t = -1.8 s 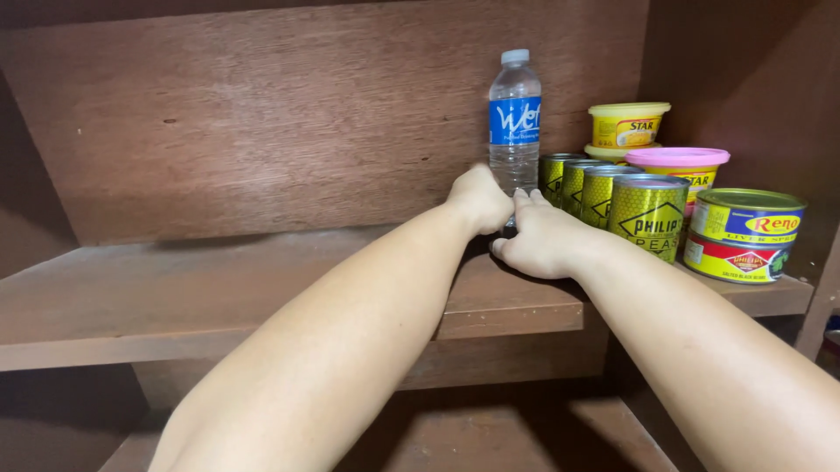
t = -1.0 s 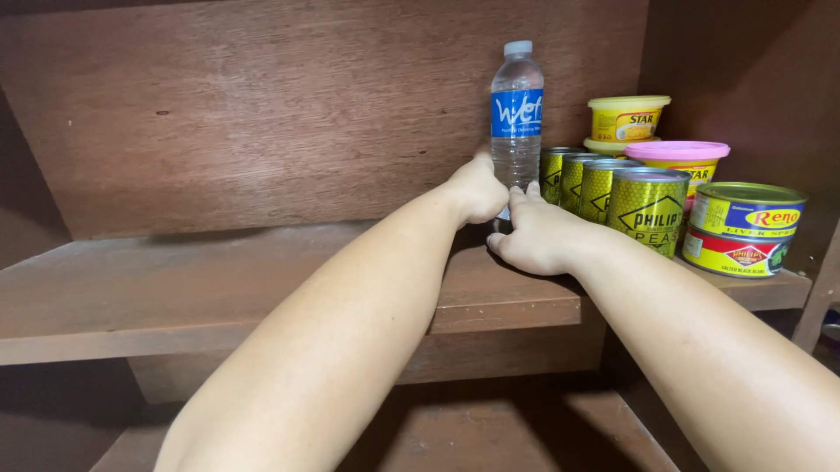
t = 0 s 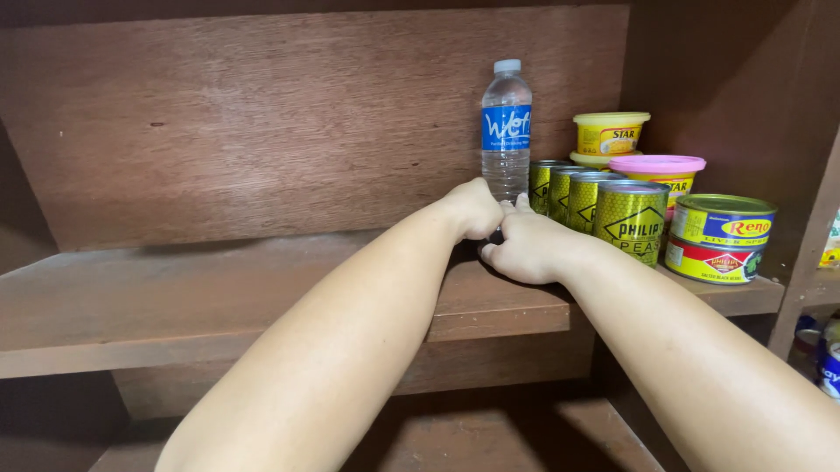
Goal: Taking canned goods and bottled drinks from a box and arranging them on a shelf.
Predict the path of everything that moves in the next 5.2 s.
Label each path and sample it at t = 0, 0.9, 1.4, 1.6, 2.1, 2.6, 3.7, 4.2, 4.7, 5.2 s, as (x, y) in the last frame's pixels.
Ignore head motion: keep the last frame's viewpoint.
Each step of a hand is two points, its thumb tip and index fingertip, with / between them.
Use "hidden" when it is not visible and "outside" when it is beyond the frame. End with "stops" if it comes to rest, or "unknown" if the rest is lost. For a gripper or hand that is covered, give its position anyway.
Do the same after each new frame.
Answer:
clear water bottle with blue label: (505, 148) (515, 146) (550, 137) stops
left hand: (507, 211)/(500, 211) (506, 219)/(485, 195) (541, 219)/(564, 153) (573, 327)/(614, 226) outside outside outside outside outside outside
right hand: (483, 251)/(494, 206) (492, 247)/(507, 202) (540, 263)/(534, 223) (571, 360)/(568, 303) outside outside outside outside outside outside

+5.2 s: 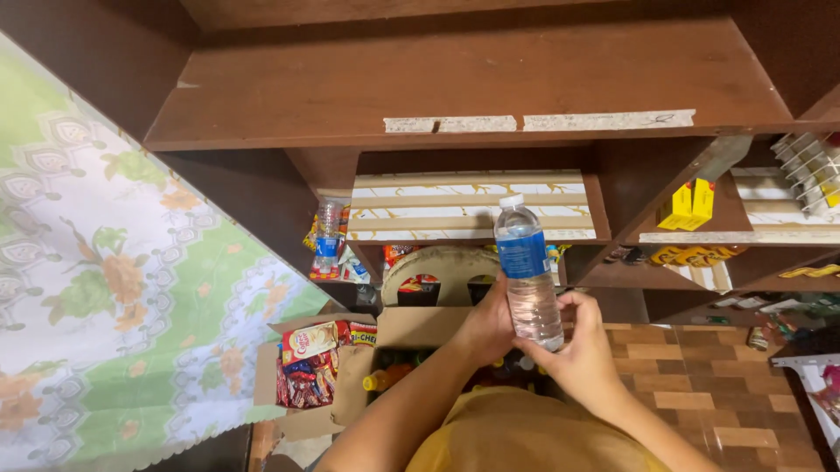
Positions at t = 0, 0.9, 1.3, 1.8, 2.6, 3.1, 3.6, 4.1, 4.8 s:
clear water bottle with blue label: (529, 275) (551, 267) (543, 255) (633, 91) outside outside outside outside outside
left hand: (499, 271)/(551, 280) (523, 279)/(545, 251) (537, 271)/(543, 246) (631, 139)/(612, 89) outside outside outside outside outside
right hand: (521, 340)/(563, 299) (601, 298)/(552, 293) (589, 291)/(558, 282) (618, 198)/(651, 132) outside outside outside outside outside

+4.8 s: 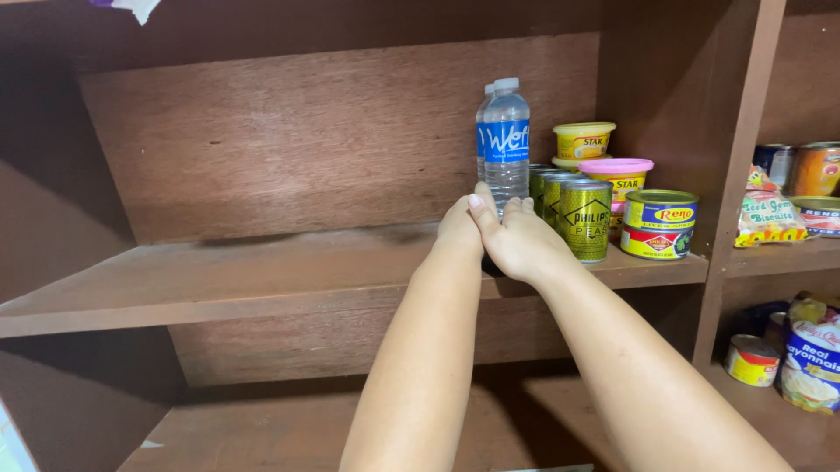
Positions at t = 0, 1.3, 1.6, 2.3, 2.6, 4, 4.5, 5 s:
left hand: (484, 184)/(489, 210) (492, 193)/(486, 209) (494, 207)/(484, 204) (483, 220)/(485, 207) (481, 224)/(481, 203) (512, 207)/(490, 183) (484, 223)/(465, 203) (452, 288)/(459, 274)
right hand: (475, 196)/(520, 200) (479, 190)/(524, 195) (479, 191)/(520, 193) (485, 238)/(518, 196) (483, 241)/(514, 196) (486, 240)/(522, 184) (495, 227)/(517, 176) (487, 321)/(537, 245)

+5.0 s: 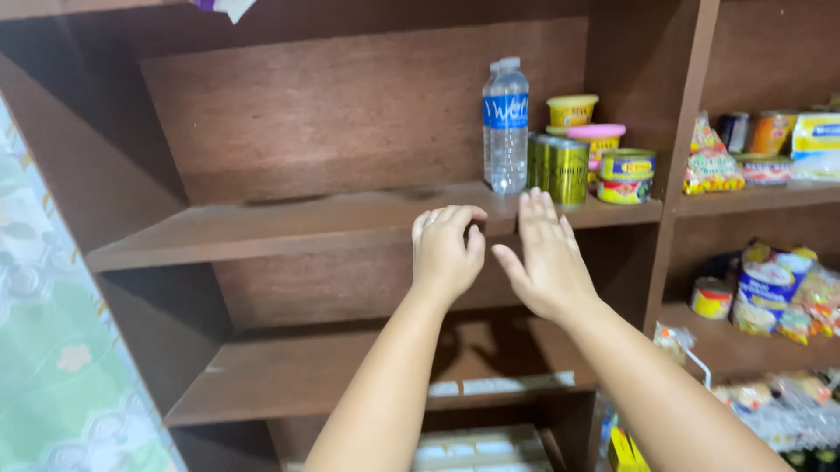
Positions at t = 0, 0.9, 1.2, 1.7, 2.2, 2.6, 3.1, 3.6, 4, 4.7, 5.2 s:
left hand: (475, 228)/(479, 218) outside outside outside outside outside outside outside outside outside outside
right hand: (499, 251)/(529, 198) outside outside outside outside outside outside outside outside outside outside

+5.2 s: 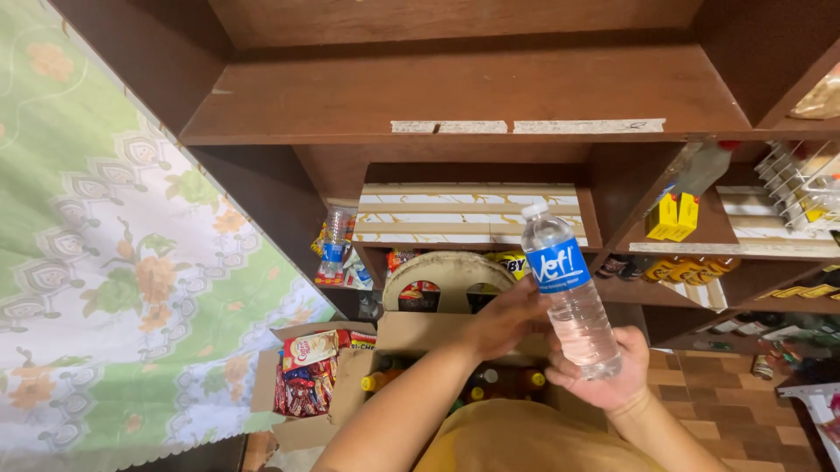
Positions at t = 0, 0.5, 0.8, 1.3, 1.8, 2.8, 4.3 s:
clear water bottle with blue label: (568, 291) (594, 196) outside outside outside outside outside
left hand: (548, 299)/(567, 280) (583, 223)/(577, 185) (705, 104)/outside outside outside outside outside
right hand: (617, 327)/(558, 320) (575, 284)/(597, 224) (648, 142)/(689, 70) outside outside outside outside

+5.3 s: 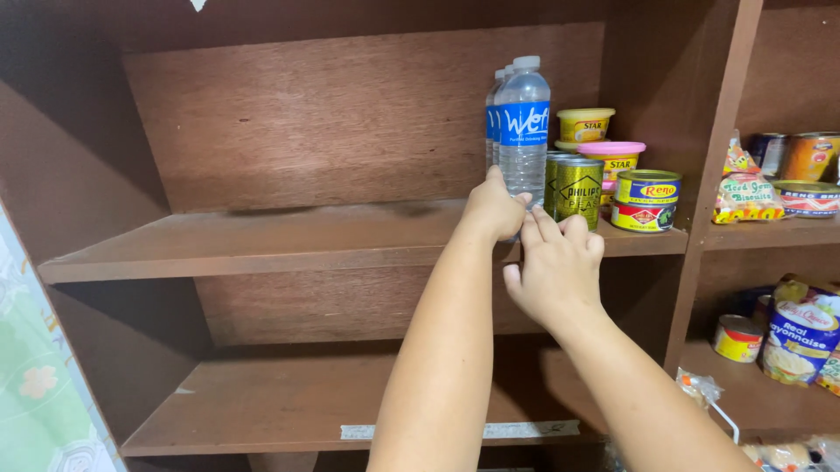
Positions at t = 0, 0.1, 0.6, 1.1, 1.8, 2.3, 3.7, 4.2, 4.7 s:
left hand: (528, 197)/(495, 171) (528, 197)/(494, 170) (528, 196)/(494, 172) (533, 186)/(487, 146) (515, 338)/(511, 287) outside outside outside outside
right hand: (513, 269)/(529, 211) (515, 271)/(529, 213) (514, 269)/(528, 212) (520, 270)/(536, 203) (516, 315)/(532, 249) outside outside outside outside

